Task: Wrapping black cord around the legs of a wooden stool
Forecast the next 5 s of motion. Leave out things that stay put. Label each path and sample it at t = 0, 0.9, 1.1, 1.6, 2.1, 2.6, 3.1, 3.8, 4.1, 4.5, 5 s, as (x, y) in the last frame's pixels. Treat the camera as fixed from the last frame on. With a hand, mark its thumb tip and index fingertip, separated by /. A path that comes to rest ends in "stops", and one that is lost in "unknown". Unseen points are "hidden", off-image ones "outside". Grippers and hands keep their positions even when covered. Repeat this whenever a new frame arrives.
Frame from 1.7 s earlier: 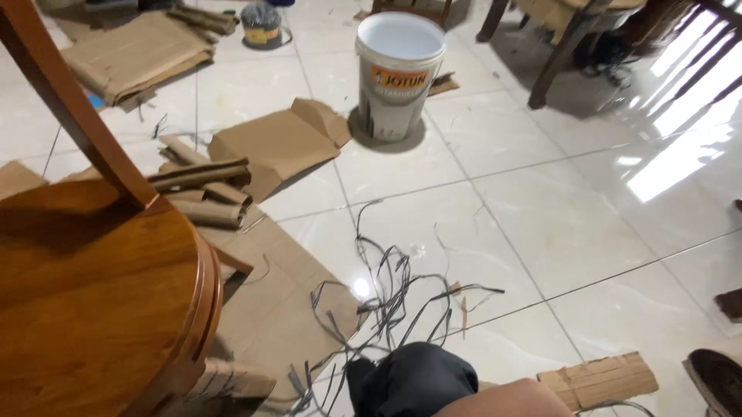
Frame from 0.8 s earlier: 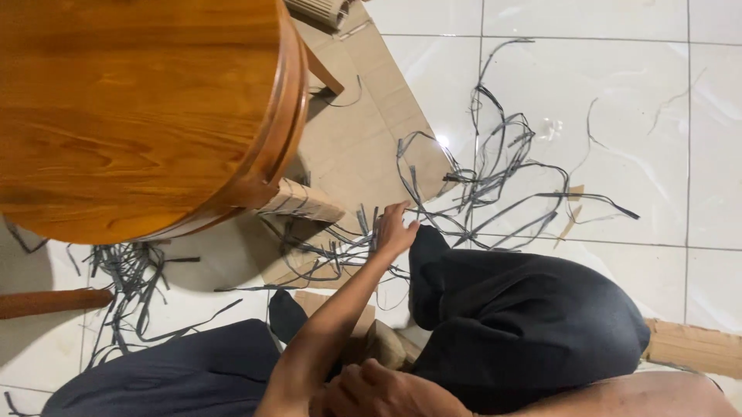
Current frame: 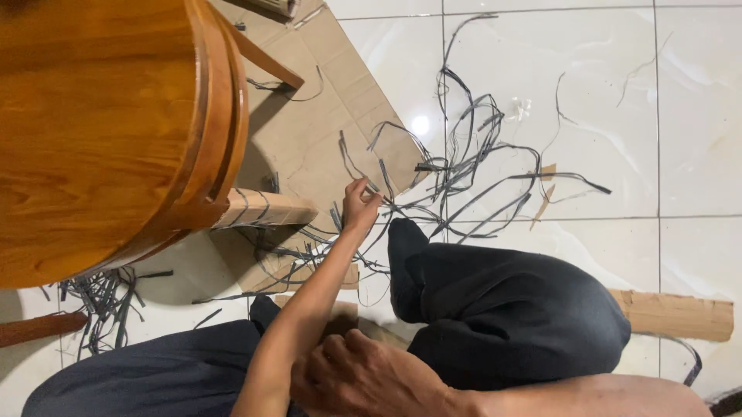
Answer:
short black cord strip: (364, 185) (263, 255) (290, 228) (271, 216) (251, 226) (222, 275) (205, 289) (196, 289) (219, 268) (211, 274) (207, 281)
left hand: (381, 199)/(369, 181) (339, 225)/(324, 196) (343, 223)/(335, 203) (244, 204)/(264, 198) (251, 207)/(260, 202) (248, 231)/(259, 231) (264, 247)/(262, 244) (241, 237)/(255, 229) (265, 226)/(268, 217) (255, 228)/(261, 222) (261, 223)/(280, 235)
right hand: (328, 376)/(332, 383) (320, 197)/(326, 192) (339, 187)/(340, 190) (294, 181)/(295, 178) (288, 185)/(289, 188) (284, 225)/(274, 218) (269, 233)/(261, 231) (265, 239)/(260, 240) (270, 240)/(266, 240) (271, 239)/(264, 240) (258, 249)/(253, 243)

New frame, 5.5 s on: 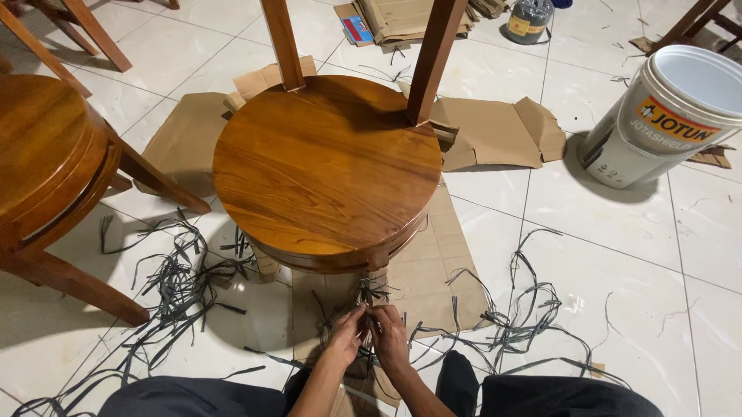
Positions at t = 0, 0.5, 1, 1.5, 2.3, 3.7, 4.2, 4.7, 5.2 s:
left hand: (362, 308)/(367, 307) (354, 309)/(354, 309) (349, 306)/(352, 302) (348, 299)/(353, 296) (366, 309)/(358, 303) (370, 308)/(369, 313) stops
right hand: (367, 320)/(367, 311) (380, 309)/(379, 305) (398, 304)/(389, 304) (403, 299)/(395, 301) (401, 303)/(394, 306) (391, 317)/(382, 319) (379, 322)/(383, 318) (374, 316)/(375, 312) (372, 321)/(374, 312)

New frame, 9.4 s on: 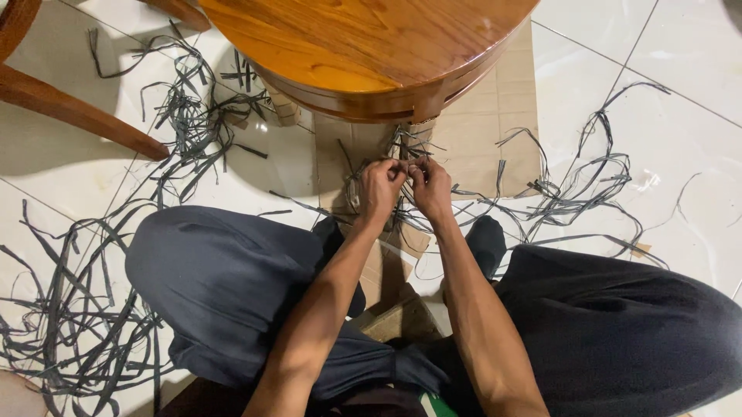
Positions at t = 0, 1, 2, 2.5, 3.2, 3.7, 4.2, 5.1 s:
short black cord strip: (403, 169) (402, 192) (397, 163) (397, 163) hidden hidden hidden hidden
short black cord strip: (499, 184) (499, 184) (466, 194) (483, 189) (417, 169) (405, 180) (407, 184) (405, 200)
left hand: (404, 172)/(400, 167) (383, 173)/(381, 171) (370, 195)/(369, 187) (368, 196)/(368, 187) (385, 176)/(375, 177) (391, 184)/(375, 187) (395, 180)/(375, 176) (394, 186)/(380, 179)
right hand: (414, 169)/(408, 168) (451, 202)/(450, 207) (458, 194)/(471, 198) (466, 192)/(485, 198) (432, 165)/(428, 157) (424, 175)/(414, 167) (428, 182)/(421, 175) (423, 208)/(415, 199)

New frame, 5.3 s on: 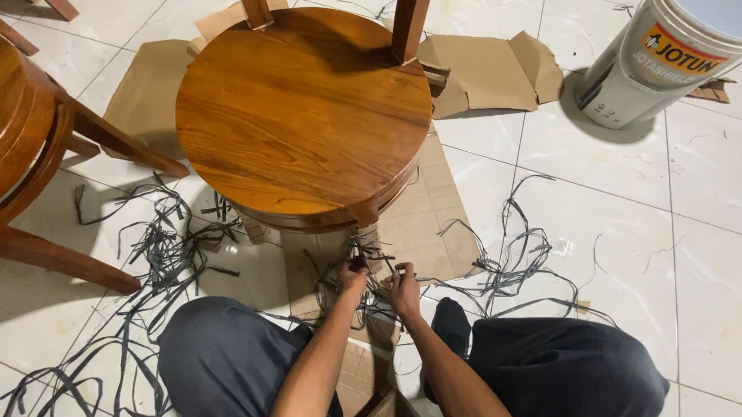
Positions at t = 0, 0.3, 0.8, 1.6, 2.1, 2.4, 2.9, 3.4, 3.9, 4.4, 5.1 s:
short black cord strip: (380, 273) (373, 276) (368, 272) (372, 277) (375, 271) (377, 266) (374, 274) (375, 271) (368, 270) (368, 271) (360, 268)
left hand: (366, 265)/(357, 262) (364, 272)/(362, 269) (348, 280)/(350, 278) (372, 288)/(373, 288) (376, 275)/(374, 275) (374, 267)/(375, 264) (368, 277)/(363, 276) (372, 268)/(364, 275) (358, 265)/(359, 273) (328, 267)/(334, 269) (336, 268)/(329, 262)
right hand: (397, 276)/(393, 268) (392, 278)/(380, 269) (383, 273)/(381, 268) (375, 272)/(371, 267) (375, 278)/(372, 269) (378, 277)/(377, 276) (378, 276)/(374, 274) (381, 279)/(381, 275) (376, 263)/(373, 269) (401, 261)/(394, 264) (376, 266)/(381, 255)

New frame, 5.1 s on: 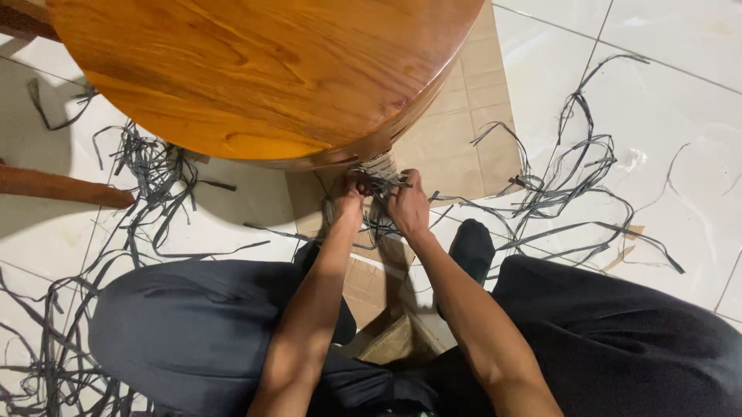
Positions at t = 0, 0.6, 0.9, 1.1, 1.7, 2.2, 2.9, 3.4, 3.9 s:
left hand: (353, 181)/(346, 173) (367, 186)/(351, 180) (380, 187)/(373, 186) (380, 187)/(376, 190) (381, 182)/(380, 186) (383, 186)/(379, 194) (383, 187)/(380, 188) (383, 194)/(383, 186) (372, 191)/(367, 185)
right hand: (398, 188)/(405, 174) (401, 179)/(399, 191) (401, 176)/(397, 185) (400, 176)/(394, 185) (384, 194)/(381, 198) (389, 191)/(387, 195) (394, 187)/(390, 191) (391, 183)/(389, 190) (404, 175)/(399, 182)

